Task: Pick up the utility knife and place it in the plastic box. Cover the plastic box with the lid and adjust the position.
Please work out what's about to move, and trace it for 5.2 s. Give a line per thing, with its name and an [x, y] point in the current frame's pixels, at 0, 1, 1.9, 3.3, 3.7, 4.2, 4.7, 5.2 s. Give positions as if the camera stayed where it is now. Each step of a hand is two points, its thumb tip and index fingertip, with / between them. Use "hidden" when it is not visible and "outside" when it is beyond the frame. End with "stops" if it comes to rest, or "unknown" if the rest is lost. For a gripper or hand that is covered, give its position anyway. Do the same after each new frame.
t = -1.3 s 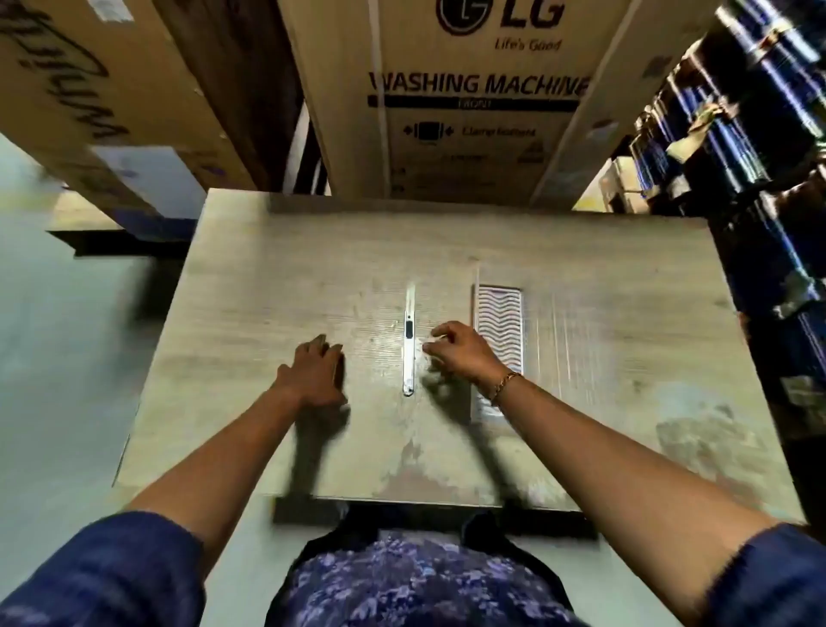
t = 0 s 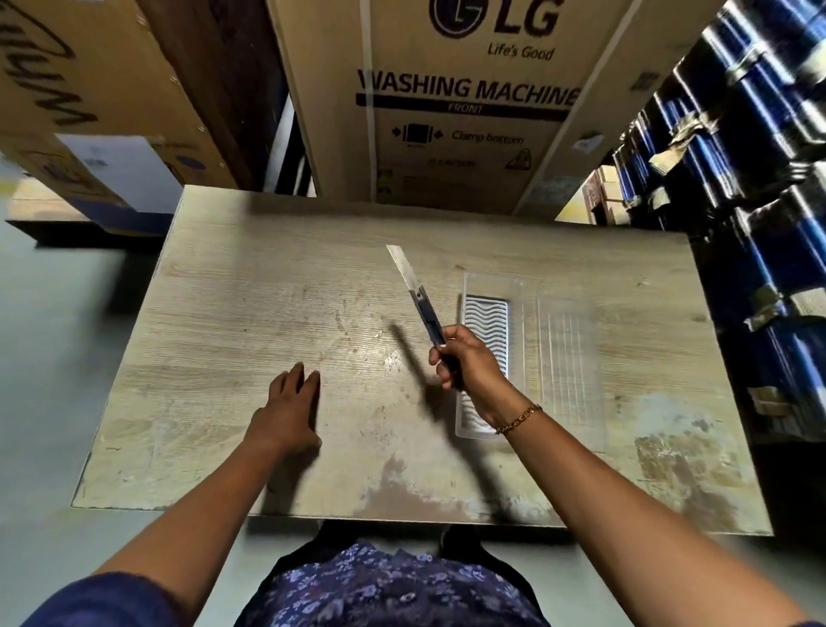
utility knife: [430, 323] [499, 305] [487, 354] [492, 375] stops
clear plastic lid: [570, 370] [570, 370] [570, 370] [632, 357] [561, 339] [535, 364] [536, 362] [531, 354]
left hand: [314, 442]/[312, 370] [317, 441]/[313, 367] [317, 440]/[313, 366] [465, 384]/[461, 378] [483, 381]/[481, 358] [473, 409]/[463, 381] [475, 408]/[473, 325] [469, 405]/[466, 318]
right hand: [444, 347]/[439, 341] [501, 343]/[485, 299] [485, 381]/[484, 369] [627, 398]/[634, 385] [544, 387]/[549, 375] [525, 414]/[531, 402] [521, 408]/[528, 334] [531, 399]/[523, 316]

